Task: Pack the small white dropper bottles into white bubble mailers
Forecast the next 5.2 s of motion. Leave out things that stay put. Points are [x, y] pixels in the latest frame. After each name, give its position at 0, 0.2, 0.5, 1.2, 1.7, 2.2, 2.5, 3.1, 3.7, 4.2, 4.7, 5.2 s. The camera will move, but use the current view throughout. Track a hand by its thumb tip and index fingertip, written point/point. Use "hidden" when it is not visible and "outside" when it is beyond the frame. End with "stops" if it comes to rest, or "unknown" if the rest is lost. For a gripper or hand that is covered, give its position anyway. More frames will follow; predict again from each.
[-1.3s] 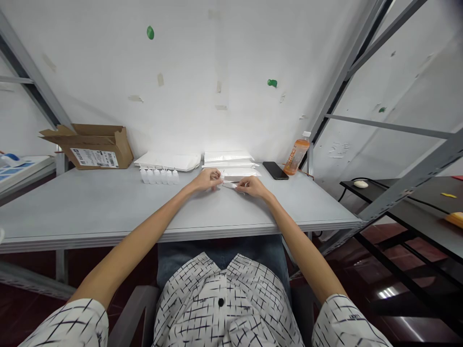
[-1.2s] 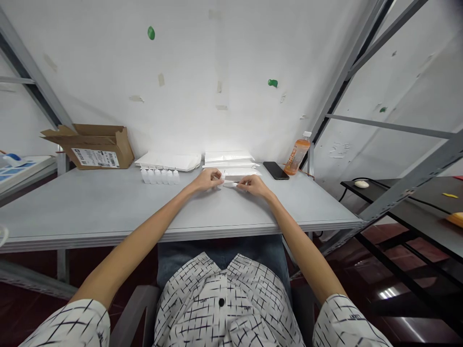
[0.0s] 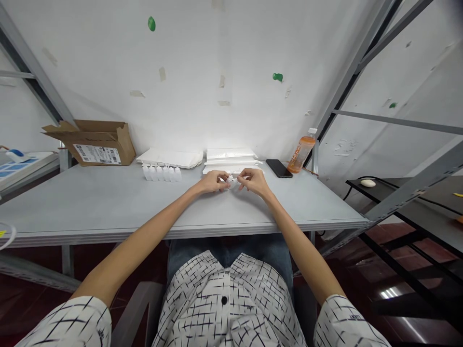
small white dropper bottle: [230, 180] [230, 181] [229, 180] [226, 182] [216, 183] [184, 175] stops
small white dropper bottle: [235, 183] [234, 183] [234, 184] [232, 182] [224, 181] [192, 174] stops
white bubble mailer: [233, 162] [233, 162] [233, 162] [233, 162] [233, 162] [233, 162] [233, 162] [233, 162] [233, 162] [233, 162] [232, 161] [244, 152]
left hand: [233, 187]/[230, 182] [233, 188]/[230, 184] [232, 190]/[232, 187] [230, 191]/[225, 191] [193, 146]/[185, 159] [150, 135]/[150, 151] [151, 137]/[151, 154] [149, 136]/[151, 153] [151, 138]/[153, 154] [173, 147]/[165, 164] [226, 185]/[224, 183] [228, 185]/[228, 185]
right hand: [236, 178]/[241, 181] [233, 176]/[237, 179] [230, 180]/[232, 181] [224, 186]/[227, 185] [217, 184]/[221, 184] [186, 179]/[191, 182] [185, 178]/[188, 177] [184, 178]/[188, 177] [190, 180]/[188, 171] [239, 159]/[234, 157] [255, 165]/[250, 160] [267, 147]/[270, 156]

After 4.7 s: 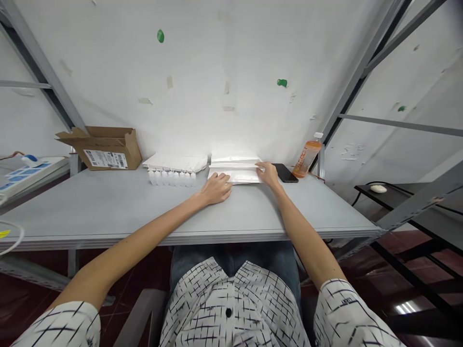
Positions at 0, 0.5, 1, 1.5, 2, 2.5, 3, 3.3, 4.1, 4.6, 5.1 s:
white bubble mailer: [236, 166] [250, 157] [254, 167] [244, 180] [243, 182] [238, 180] [234, 178] [234, 179] [222, 171] stops
left hand: [230, 190]/[229, 188] [232, 190]/[232, 189] [238, 188]/[241, 175] [231, 192]/[243, 170] [225, 189]/[246, 176] [220, 179]/[242, 171] [214, 176]/[236, 170] [215, 177]/[236, 171] [214, 173]/[225, 169] [212, 172]/[220, 169] [221, 186]/[217, 172]
right hand: [259, 169]/[255, 165] [272, 152]/[274, 160] [277, 161]/[281, 168] [265, 177]/[268, 178] [261, 185]/[262, 180] [256, 188]/[257, 189] [255, 186]/[254, 188] [254, 185]/[254, 187] [247, 186]/[253, 190] [247, 187]/[252, 191] [247, 191]/[248, 190]

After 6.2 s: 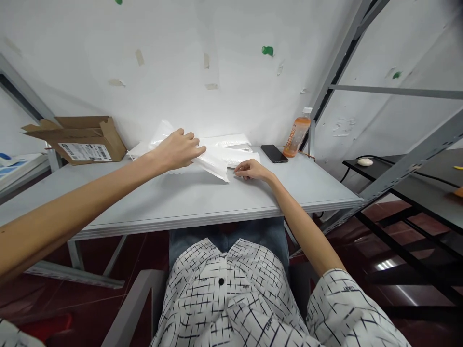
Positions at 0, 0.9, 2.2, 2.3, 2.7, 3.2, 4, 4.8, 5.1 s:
white bubble mailer: [194, 153] [195, 179] [193, 184] stops
left hand: [199, 160]/[200, 155] [212, 191]/[204, 177] [212, 191]/[210, 174] [212, 191]/[210, 174] [212, 191]/[211, 175] [212, 191]/[209, 175] [212, 191]/[210, 176] [198, 189]/[210, 181] [198, 190]/[211, 181]
right hand: [235, 176]/[235, 175] [230, 178]/[231, 176] [225, 179]/[230, 180] [225, 178]/[231, 180] [231, 173]/[233, 175] [227, 179]/[234, 180] [239, 180]/[239, 174] [235, 173]/[237, 172] [236, 173]/[239, 173]

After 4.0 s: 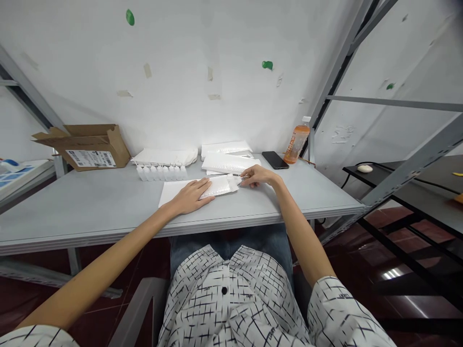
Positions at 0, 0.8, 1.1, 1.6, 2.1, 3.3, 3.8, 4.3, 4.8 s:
white bubble mailer: [198, 190] [197, 191] [197, 191] [179, 174] [156, 126] [159, 154] stops
pair of small white dropper bottles: [237, 180] [235, 180] [238, 181] [238, 180] [237, 181] [229, 181] [225, 176] stops
left hand: [214, 196]/[212, 182] [200, 195]/[213, 186] [201, 195]/[214, 187] [193, 177]/[194, 183] [174, 131]/[173, 132] [233, 186]/[230, 185] [232, 181]/[226, 180] [233, 183]/[231, 182] [231, 185]/[224, 186]
right hand: [241, 186]/[240, 180] [237, 179]/[239, 178] [238, 179]/[241, 179] [242, 178]/[243, 175] [240, 180]/[242, 177] [230, 180]/[230, 177] [231, 169]/[232, 158] [225, 177]/[227, 175] [222, 183]/[223, 178]

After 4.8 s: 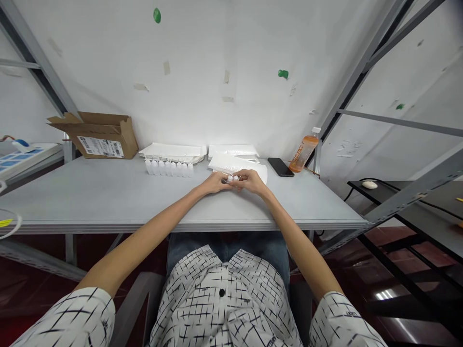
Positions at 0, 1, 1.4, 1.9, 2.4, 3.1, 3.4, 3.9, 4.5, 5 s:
pair of small white dropper bottles: [233, 179] [233, 175] [225, 176] [200, 171] [198, 169] [199, 168] [199, 168] [197, 169] [194, 170] [202, 171]
left hand: [237, 187]/[229, 188] [233, 185]/[228, 172] [197, 160]/[199, 158] [151, 142]/[160, 154] [150, 140]/[160, 153] [193, 157]/[188, 136] [193, 166]/[197, 149] [190, 167]/[198, 158] [195, 165]/[201, 152] [210, 144]/[211, 144]
right hand: [228, 184]/[230, 179] [228, 178]/[233, 178] [219, 179]/[224, 178] [198, 174]/[202, 173] [197, 170]/[202, 170] [202, 169]/[206, 170] [202, 169]/[206, 169] [199, 170]/[201, 169] [195, 171]/[197, 169] [201, 171]/[209, 159]

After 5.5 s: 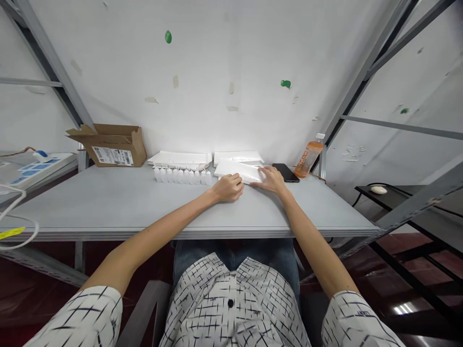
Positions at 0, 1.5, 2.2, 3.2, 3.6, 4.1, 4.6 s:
white bubble mailer: [241, 172] [246, 163] [246, 183] [242, 191] [241, 191] [238, 189] [230, 171]
left hand: [242, 188]/[238, 192] [239, 181]/[238, 167] [240, 196]/[247, 178] [244, 199]/[246, 182] [245, 200]/[246, 182] [242, 198]/[245, 181] [233, 184]/[231, 171]
right hand: [251, 183]/[258, 170] [264, 165]/[264, 169] [261, 166]/[269, 180] [261, 174]/[263, 184] stops

